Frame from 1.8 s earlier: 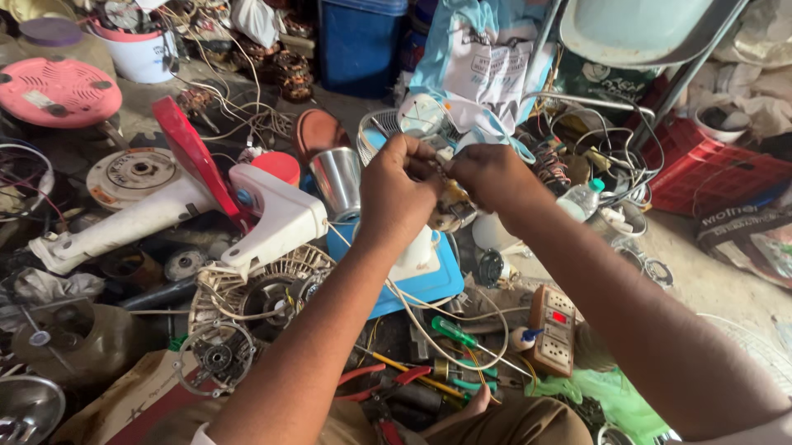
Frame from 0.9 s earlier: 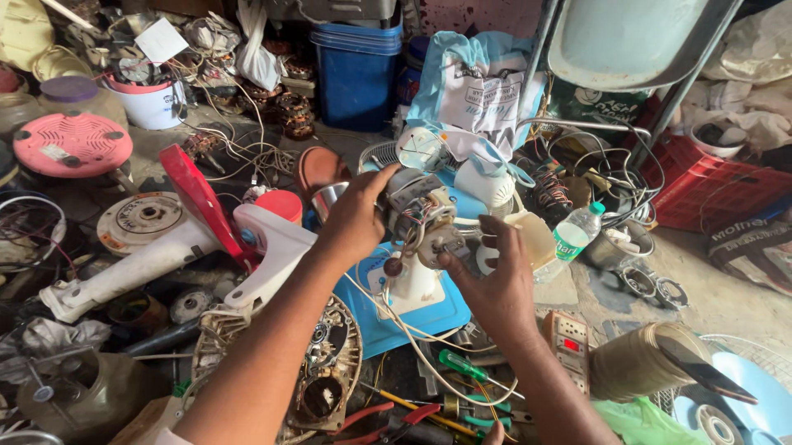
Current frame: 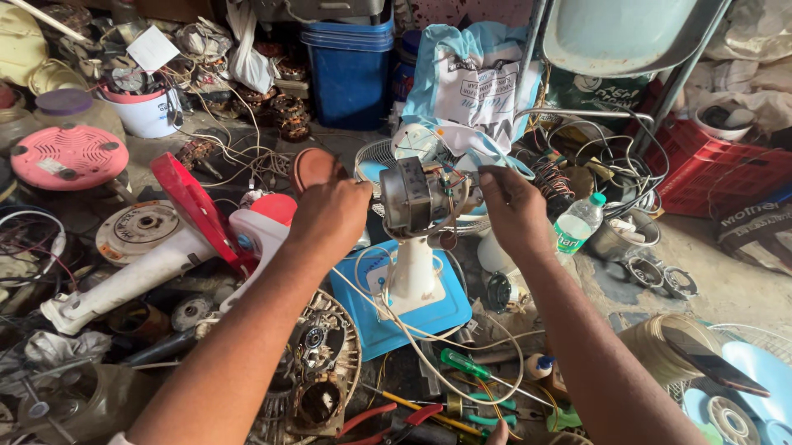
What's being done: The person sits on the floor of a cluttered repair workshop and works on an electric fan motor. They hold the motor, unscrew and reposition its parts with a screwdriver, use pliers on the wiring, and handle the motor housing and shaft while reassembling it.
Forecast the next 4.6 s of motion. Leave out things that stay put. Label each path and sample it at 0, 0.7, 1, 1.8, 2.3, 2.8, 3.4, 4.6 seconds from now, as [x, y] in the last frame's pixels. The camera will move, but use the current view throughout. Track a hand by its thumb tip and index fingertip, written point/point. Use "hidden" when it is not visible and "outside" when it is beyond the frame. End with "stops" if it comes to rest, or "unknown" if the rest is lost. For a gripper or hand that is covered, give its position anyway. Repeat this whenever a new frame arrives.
metal table fan motor: [417, 198] [409, 191] [416, 185] [397, 188] [400, 185] [403, 174] [407, 172] [405, 178]
left hand: [354, 200]/[362, 200] [336, 207]/[344, 202] [343, 195]/[353, 186] [406, 199]/[375, 155] [408, 195]/[378, 140] [413, 193]/[390, 136] [418, 185]/[385, 136] [418, 194]/[387, 137]
right hand: [480, 181]/[480, 171] [436, 210]/[450, 157] [442, 205]/[457, 151] [430, 234]/[441, 228] [454, 223]/[452, 242] [448, 218]/[440, 247] [450, 207]/[443, 244] [460, 210]/[448, 242]

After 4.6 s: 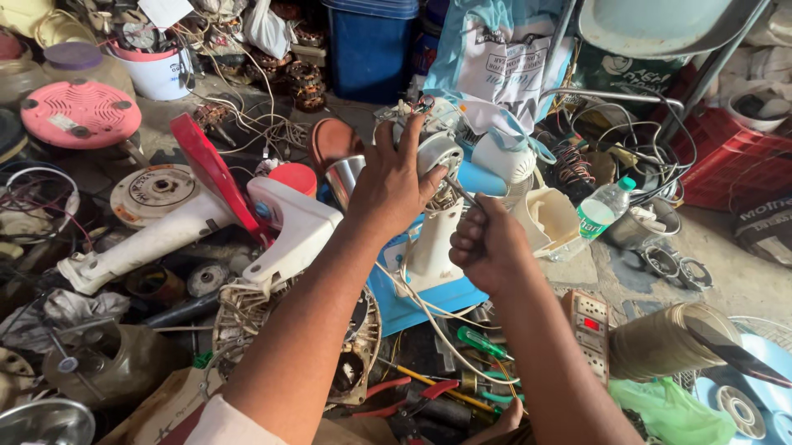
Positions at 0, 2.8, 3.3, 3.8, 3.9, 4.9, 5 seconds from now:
metal table fan motor: [433, 153] hidden hidden [455, 159] stops
right hand: [484, 190]/[469, 223] outside outside outside outside [503, 319]/[496, 314] [548, 270]/[539, 263]

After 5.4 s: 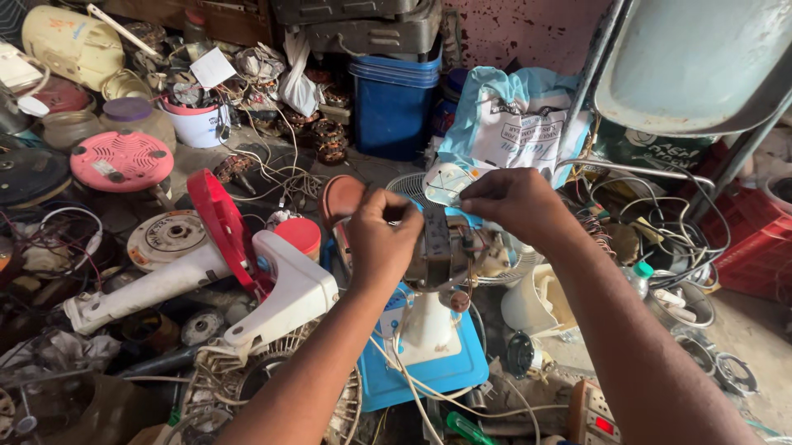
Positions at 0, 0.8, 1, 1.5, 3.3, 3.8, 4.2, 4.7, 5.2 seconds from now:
left hand: [415, 205]/[408, 206] [425, 213]/[418, 215] stops
right hand: [470, 206]/[469, 201] [462, 219]/[470, 227] [465, 221]/[464, 222] [464, 221]/[465, 222] outside outside outside outside outside

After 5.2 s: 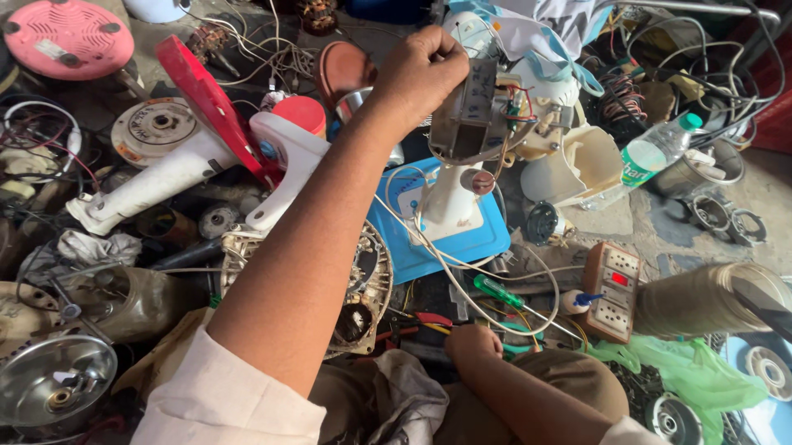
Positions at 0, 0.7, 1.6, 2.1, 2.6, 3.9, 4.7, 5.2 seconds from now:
metal table fan motor: [470, 114] [467, 122] [448, 139] [450, 140] [452, 140] hidden [458, 139] [457, 137]
small yellow-handled screwdriver: hidden hidden [540, 120] [538, 123] [530, 122] [529, 112] stops
left hand: [465, 57]/[458, 59] [456, 71]/[446, 77] [438, 89]/[440, 93] [443, 87]/[441, 93] [446, 88]/[445, 92] unknown
right hand: [460, 348]/[464, 347] [461, 353]/[464, 347] [532, 137]/[527, 109] [531, 142]/[528, 113] [530, 131]/[529, 112] [535, 125]/[531, 104] [528, 133]/[520, 101] [538, 113]/[529, 97]

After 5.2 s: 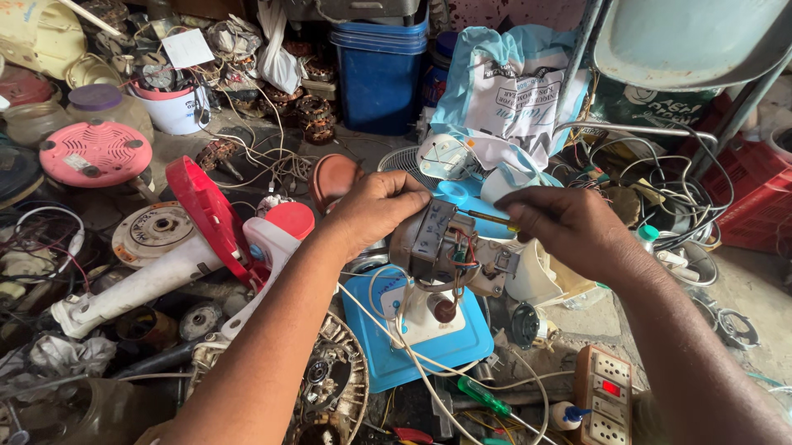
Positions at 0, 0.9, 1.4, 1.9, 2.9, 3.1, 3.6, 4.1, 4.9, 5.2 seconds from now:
metal table fan motor: [436, 244] [440, 243] [446, 246] [447, 244] [436, 230] [439, 227] [441, 227] [443, 230] [431, 218] [425, 211]
small yellow-handled screwdriver: [500, 220] [508, 224] [500, 222] [512, 225] [531, 242] [534, 241] [534, 230] [478, 324] [486, 275] [535, 301]
left hand: [426, 198]/[427, 203] [428, 196]/[426, 197] [434, 193]/[431, 193] [434, 195]/[429, 198] [371, 222]/[380, 207] [372, 214]/[379, 212] [379, 218]/[382, 212] [382, 223]/[387, 213] [368, 220]/[373, 213] [353, 210]/[364, 202]
right hand: [508, 225]/[500, 210] [504, 233]/[503, 215] [509, 226]/[510, 216] [508, 234]/[507, 217] [503, 255]/[521, 232] [508, 245]/[520, 234] [516, 237]/[515, 226] [447, 314]/[461, 305] [455, 272]/[457, 277] [503, 295]/[502, 296]

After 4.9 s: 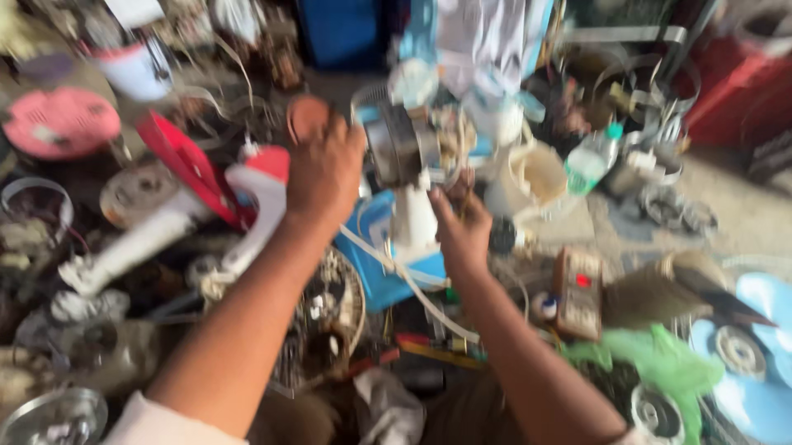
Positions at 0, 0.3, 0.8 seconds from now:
metal table fan motor: [406, 143] [399, 137] [385, 137]
small yellow-handled screwdriver: [464, 193] [512, 210] [551, 258]
left hand: [346, 153]/[350, 145] [330, 144]/[339, 135] [317, 153]/[324, 145]
right hand: [435, 193]/[438, 199] [482, 209]/[482, 211] [525, 252]/[525, 255]

